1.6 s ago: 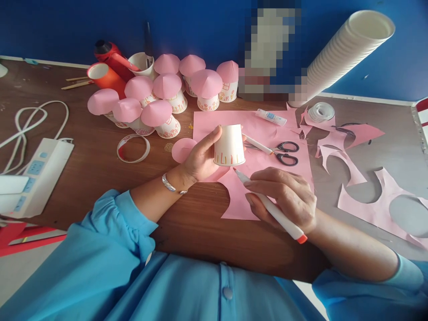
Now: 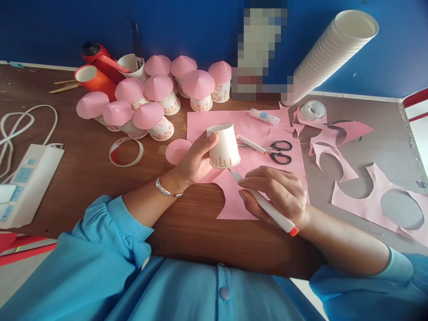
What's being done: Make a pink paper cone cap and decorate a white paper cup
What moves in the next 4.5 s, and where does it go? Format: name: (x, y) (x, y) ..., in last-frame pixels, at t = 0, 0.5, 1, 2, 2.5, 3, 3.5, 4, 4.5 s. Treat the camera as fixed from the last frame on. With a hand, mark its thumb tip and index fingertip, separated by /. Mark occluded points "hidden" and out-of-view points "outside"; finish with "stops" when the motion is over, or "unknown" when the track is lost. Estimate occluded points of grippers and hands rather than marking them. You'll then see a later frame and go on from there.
white marker with red end: (263, 202) (264, 201) (262, 199) (267, 198) (264, 197) (265, 199) (269, 192) (275, 187) (271, 191)
left hand: (219, 129)/(233, 130) (219, 132)/(233, 128) (220, 136)/(232, 129) (213, 128)/(231, 128) (208, 124)/(233, 129) (215, 131)/(233, 129) (215, 129)/(233, 127) (216, 131)/(236, 124) (222, 136)/(239, 138)
right hand: (243, 187)/(240, 189) (243, 186)/(242, 189) (241, 184)/(240, 187) (246, 183)/(242, 184) (244, 185)/(245, 182) (245, 186)/(245, 183) (248, 181)/(247, 173) (249, 174)/(251, 175) (247, 177)/(248, 177)

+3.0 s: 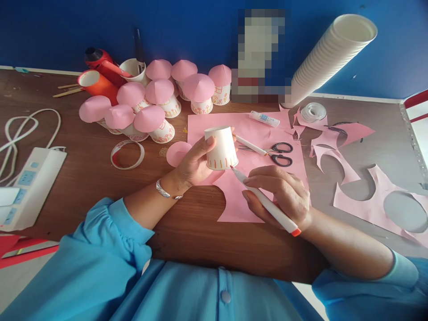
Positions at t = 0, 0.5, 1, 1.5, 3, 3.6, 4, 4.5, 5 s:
white marker with red end: (266, 202) (269, 194) (276, 190) (272, 194) stops
left hand: (216, 134)/(233, 131) (215, 132)/(233, 130) (216, 134)/(236, 126) (222, 139)/(239, 140) (219, 136)/(240, 141) (217, 137)/(240, 133) (218, 138)/(241, 133) (218, 137)/(240, 133) (217, 137)/(239, 137)
right hand: (246, 188)/(245, 186) (249, 184)/(248, 176) (249, 177)/(251, 178) (248, 179)/(249, 179) (245, 180)/(245, 182) stops

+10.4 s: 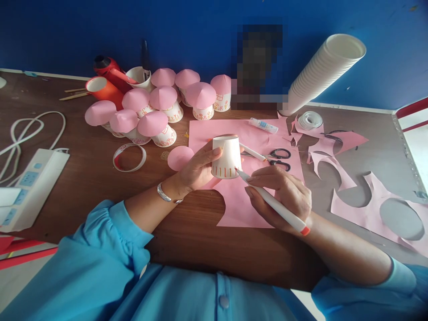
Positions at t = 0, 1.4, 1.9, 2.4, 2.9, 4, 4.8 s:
white marker with red end: (273, 202) (265, 202) (265, 202) (265, 202) (265, 202) (269, 202) (264, 203)
right hand: (249, 185)/(249, 187) (244, 187)/(241, 186) stops

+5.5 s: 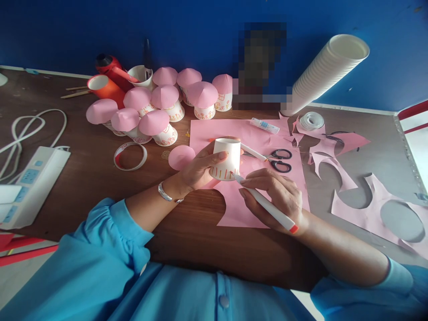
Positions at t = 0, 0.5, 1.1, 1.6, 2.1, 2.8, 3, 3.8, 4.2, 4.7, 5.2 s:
left hand: (228, 151)/(240, 140) (227, 152)/(241, 141) (227, 149)/(238, 132) (228, 151)/(239, 136) (227, 149)/(240, 139) (227, 151)/(238, 137) (227, 151)/(239, 137) (228, 151)/(240, 137) (222, 143)/(237, 136) (228, 150)/(239, 133) (229, 151)/(240, 136)

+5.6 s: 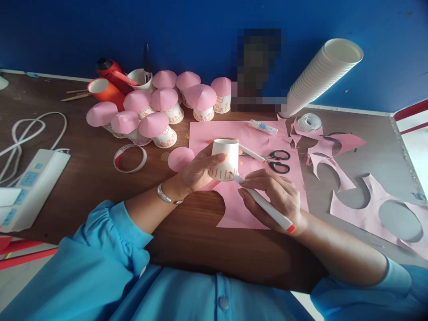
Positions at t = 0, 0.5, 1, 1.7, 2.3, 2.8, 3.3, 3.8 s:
left hand: (227, 153)/(238, 137) (227, 154)/(239, 137) (227, 154)/(238, 137) (226, 153)/(236, 137) (221, 145)/(235, 134) (223, 150)/(236, 137) stops

